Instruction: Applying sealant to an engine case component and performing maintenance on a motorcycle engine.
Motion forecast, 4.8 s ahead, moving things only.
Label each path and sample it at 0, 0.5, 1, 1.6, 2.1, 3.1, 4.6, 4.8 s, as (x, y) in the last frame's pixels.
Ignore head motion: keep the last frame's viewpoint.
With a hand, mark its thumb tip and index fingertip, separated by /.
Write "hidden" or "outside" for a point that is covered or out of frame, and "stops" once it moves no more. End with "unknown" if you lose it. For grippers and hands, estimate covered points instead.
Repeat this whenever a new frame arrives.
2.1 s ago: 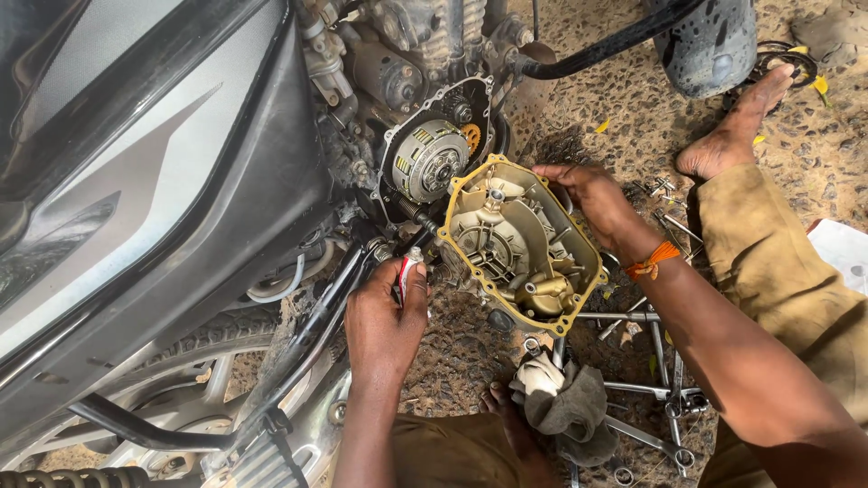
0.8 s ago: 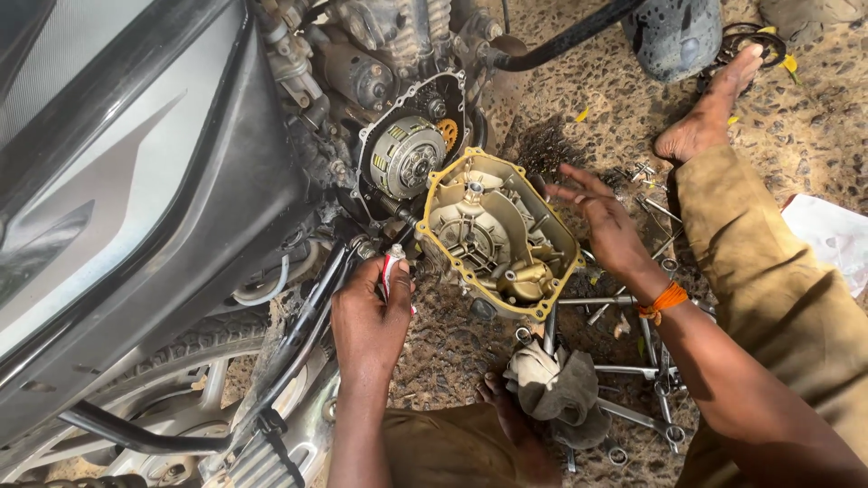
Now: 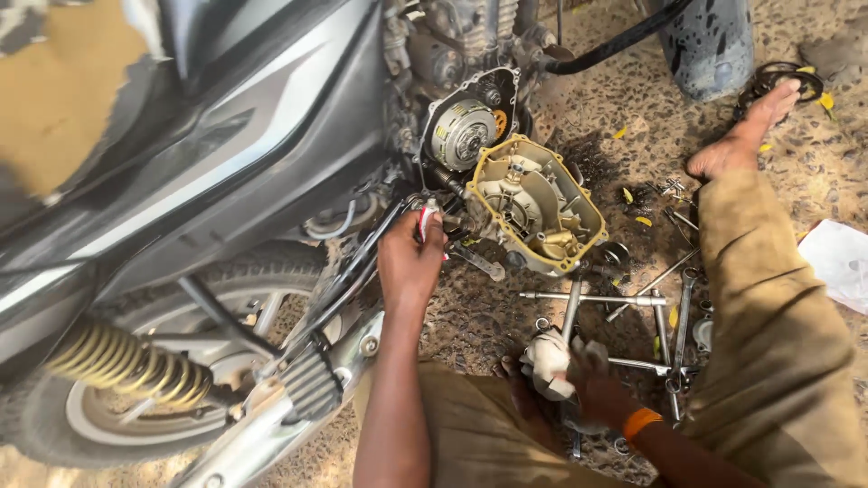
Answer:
red and white sealant tube: (429, 220) (447, 372) (536, 457) (609, 430) (599, 403) (627, 418) outside (782, 367)
grey cloth rag: (563, 369) (570, 398) (583, 388) (593, 369) stops
left hand: (436, 217)/(438, 226) (452, 281)/(463, 287) (524, 321)/(535, 318) (546, 324)/(560, 313) (556, 327)/(564, 324) (577, 349)/(577, 333) (598, 385)/(596, 377) (569, 380)/(572, 364)
right hand: (578, 404)/(555, 368) (562, 378)/(563, 369) (581, 340)/(595, 356) (573, 348)/(581, 317) (594, 332)/(583, 319) (594, 332)/(602, 346) (613, 386)/(625, 394) (772, 346)/(749, 355)

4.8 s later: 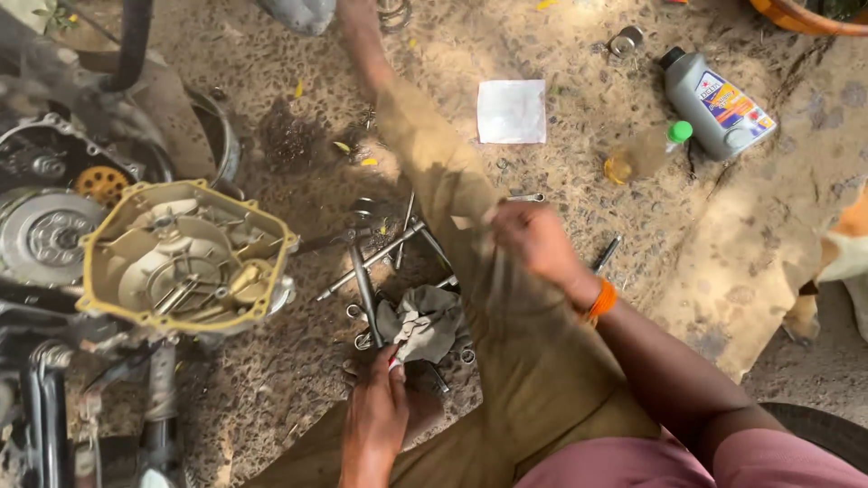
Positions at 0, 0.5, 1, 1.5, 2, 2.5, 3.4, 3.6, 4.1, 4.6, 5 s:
red and white sealant tube: (395, 363) (411, 307) (375, 368) (278, 417) stops
grey cloth rag: (425, 323) (425, 323) (425, 323) (425, 323) (399, 328) (346, 395) (389, 393) (360, 392) (370, 392) (378, 390) (385, 386)
left hand: (397, 368)/(393, 349) (417, 391)/(414, 354) (403, 331)/(385, 332) (394, 312)/(390, 314) (380, 379)/(383, 371) (338, 414)/(347, 398) (347, 411)/(337, 393) (359, 414)/(352, 393) (365, 392)/(364, 380) (349, 401)/(379, 404) (353, 406)/(346, 396)
right hand: (498, 217)/(494, 232) (502, 168)/(509, 158) (517, 125)/(516, 123) (375, 276)/(370, 280) (375, 281)/(366, 284) (380, 416)/(338, 394) (404, 353)/(375, 363) (377, 402)/(347, 384) (375, 372)/(352, 361) (375, 391)/(354, 373) (384, 384)/(361, 364)

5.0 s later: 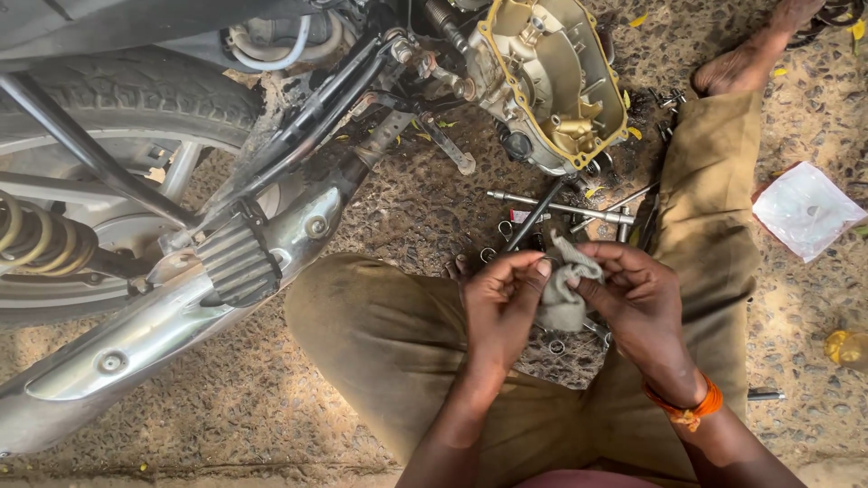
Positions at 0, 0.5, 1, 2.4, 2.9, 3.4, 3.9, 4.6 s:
grey cloth rag: (566, 282) (561, 281) (561, 275) (560, 316) (569, 263) (515, 294) stops
left hand: (545, 269)/(546, 257) (551, 273)/(561, 279) (545, 269)/(543, 263) (546, 264)/(553, 258) (544, 263)/(554, 266) (516, 260)/(519, 260) (417, 144)/(413, 144) (454, 154)/(460, 138)
right hand: (575, 279)/(576, 248) (563, 287)/(560, 262) (607, 266)/(588, 257) (564, 269)/(563, 290) (580, 245)/(577, 228) (521, 277)/(515, 243) (437, 176)/(438, 153) (625, 156)/(600, 147)

